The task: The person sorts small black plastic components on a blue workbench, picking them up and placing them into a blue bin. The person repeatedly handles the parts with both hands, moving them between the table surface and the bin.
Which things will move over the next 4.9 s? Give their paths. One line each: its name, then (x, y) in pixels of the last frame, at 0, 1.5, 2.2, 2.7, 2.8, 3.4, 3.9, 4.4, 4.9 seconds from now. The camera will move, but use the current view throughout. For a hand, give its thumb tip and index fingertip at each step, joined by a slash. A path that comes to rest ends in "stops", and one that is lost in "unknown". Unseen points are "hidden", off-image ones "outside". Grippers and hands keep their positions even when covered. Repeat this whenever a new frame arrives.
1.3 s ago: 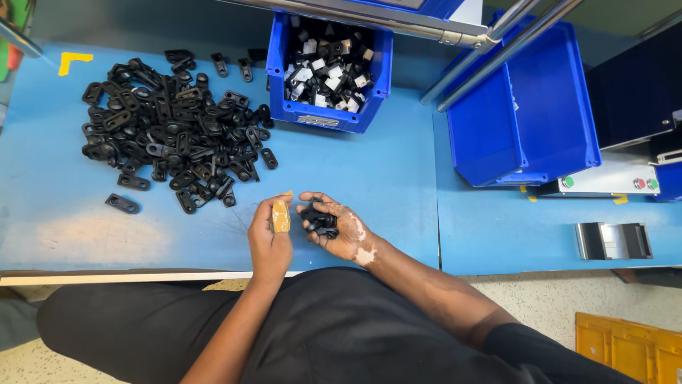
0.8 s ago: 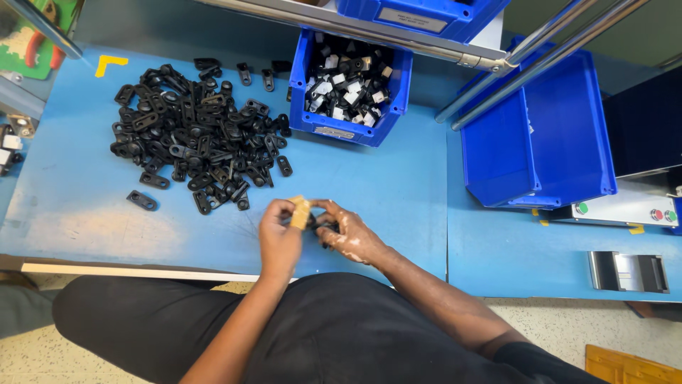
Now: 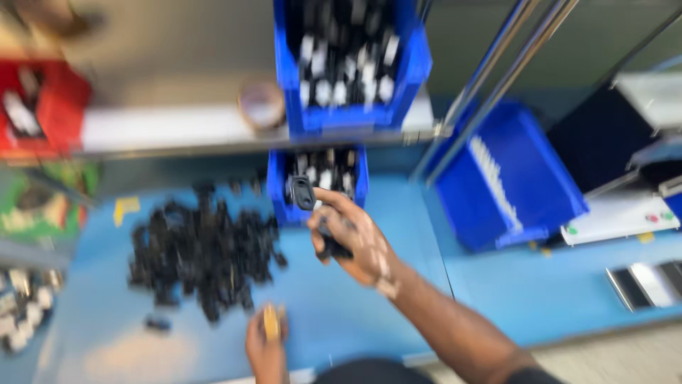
handful of black plastic clips: (320, 222) (329, 283) (324, 276) (360, 325) (387, 338) (455, 281) (333, 292) (328, 286) (323, 280)
left hand: (273, 312)/(270, 302) (257, 330)/(260, 323) (241, 336)/(255, 327) (251, 338)/(271, 334) (256, 339)/(275, 336) (279, 331)/(294, 332) (272, 341)/(287, 339) (267, 341)/(281, 339) (266, 342)/(279, 340)
right hand: (325, 233)/(316, 226) (345, 280)/(332, 285) (335, 254)/(314, 270) (363, 291)/(352, 315) (379, 303)/(374, 323) (445, 282)/(448, 273) (347, 267)/(322, 270) (340, 255)/(315, 253) (338, 253)/(310, 251)

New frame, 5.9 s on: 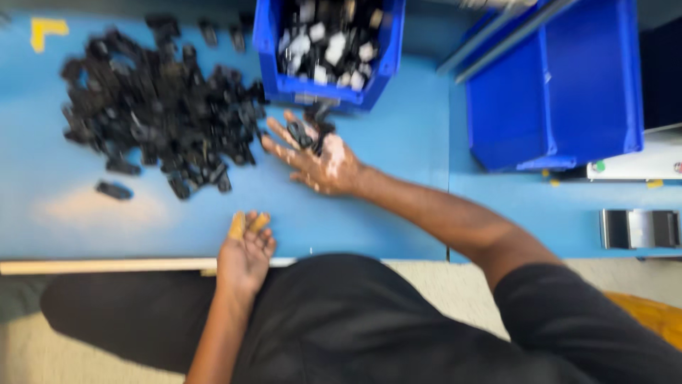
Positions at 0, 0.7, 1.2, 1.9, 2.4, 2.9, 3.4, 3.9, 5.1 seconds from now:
handful of black plastic clips: (311, 126) (320, 118) (335, 133) (319, 126) (303, 117) (318, 133) (356, 199) (367, 251) (328, 176)
left hand: (238, 221)/(253, 221) (235, 224)/(251, 223) (230, 213)/(263, 202) (243, 214)/(258, 218) (244, 212)/(258, 216) (245, 214)/(259, 218) (244, 210)/(259, 214) (241, 215)/(256, 217) (246, 215)/(262, 215)
right hand: (287, 183)/(269, 136) (292, 183)/(274, 117) (269, 188)/(274, 181) (313, 136)/(324, 120) (294, 136)/(294, 112) (319, 148)/(324, 123) (353, 179)/(345, 186) (361, 220)/(355, 227) (343, 142)/(317, 138)

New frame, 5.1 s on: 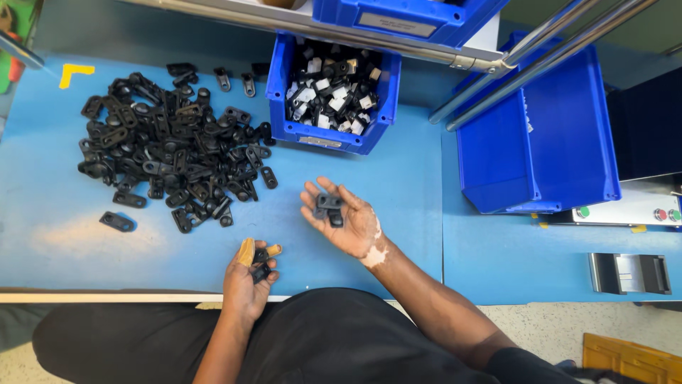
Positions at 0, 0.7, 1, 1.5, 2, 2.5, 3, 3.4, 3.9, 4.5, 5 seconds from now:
handful of black plastic clips: (329, 209) (330, 195) (328, 187) (311, 187) (318, 128) (299, 181) (284, 222) (300, 196) (315, 186) (306, 199) (301, 204)
left hand: (247, 242)/(263, 243) (246, 239)/(261, 242) (248, 244)/(262, 245) (248, 245)/(262, 245) (246, 247)/(260, 245) (234, 237)/(261, 221) (264, 214)/(266, 191) (232, 231)/(232, 209) (235, 248)/(238, 232) (289, 198)/(284, 181) (277, 211)/(273, 189)
right hand: (346, 178)/(322, 173) (357, 172)/(322, 168) (365, 161)/(321, 158) (300, 233)/(284, 186) (295, 175)/(279, 145) (250, 264)/(237, 247) (288, 211)/(270, 196) (317, 176)/(288, 175) (331, 163)/(303, 152) (327, 171)/(289, 165) (323, 173)/(282, 170)

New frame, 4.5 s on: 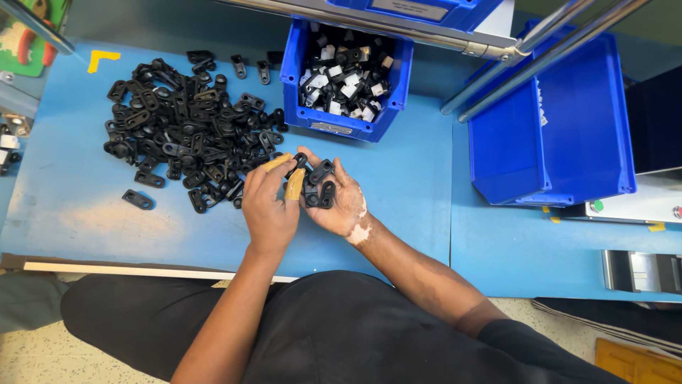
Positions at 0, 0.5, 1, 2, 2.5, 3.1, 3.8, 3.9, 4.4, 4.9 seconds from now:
left hand: (300, 179)/(295, 162) (288, 192)/(285, 170) (279, 186)/(275, 171) (307, 218)/(297, 205) (303, 219)/(299, 197) (324, 212)/(308, 193) (307, 207)/(303, 199) (305, 205)/(299, 198) (315, 211)/(305, 193) (302, 212)/(285, 194)

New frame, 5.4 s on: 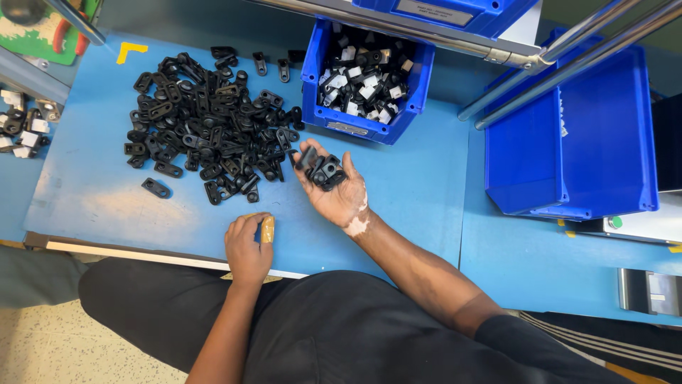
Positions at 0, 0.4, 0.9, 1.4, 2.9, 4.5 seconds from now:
handful of black plastic clips: (322, 170) (322, 170) (321, 167) (326, 134) hidden (354, 214)
left hand: (266, 231)/(266, 217) (273, 197)/(276, 181) (263, 225)/(267, 206) (263, 218)/(263, 201) (262, 188)/(256, 175) (246, 222)/(246, 208)
right hand: (351, 149)/(310, 140) (350, 148)/(308, 140) (349, 138)/(309, 130) (306, 184)/(289, 133) (214, 54)/outside (347, 196)/(342, 199)

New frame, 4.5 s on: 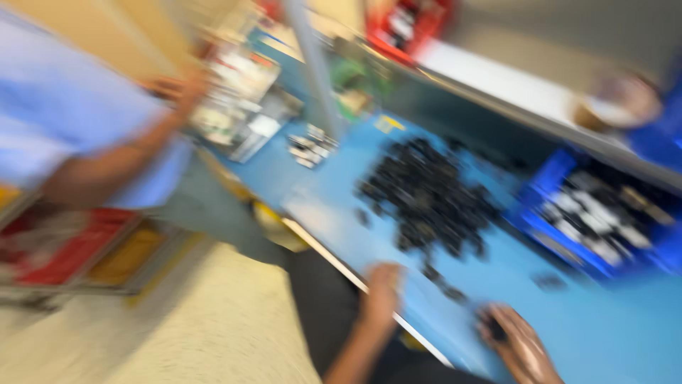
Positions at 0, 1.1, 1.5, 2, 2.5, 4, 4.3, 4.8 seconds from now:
handful of black plastic clips: (493, 325) (472, 288) (480, 306) (484, 308) (505, 316) (562, 328) (567, 334) (554, 323)
left hand: (393, 276)/(399, 265) (435, 297)/(440, 282) (445, 300)/(451, 279) (450, 302)/(454, 280) (502, 314)/(512, 292) (460, 335)/(484, 281) (457, 335)/(482, 281) (461, 346)/(481, 281)
right hand: (493, 303)/(485, 304) (478, 296)/(478, 280) (481, 314)/(482, 299) (484, 314)/(488, 301) (526, 306)/(509, 296) (529, 334)/(550, 321) (525, 318)/(537, 301) (553, 320)/(572, 322)

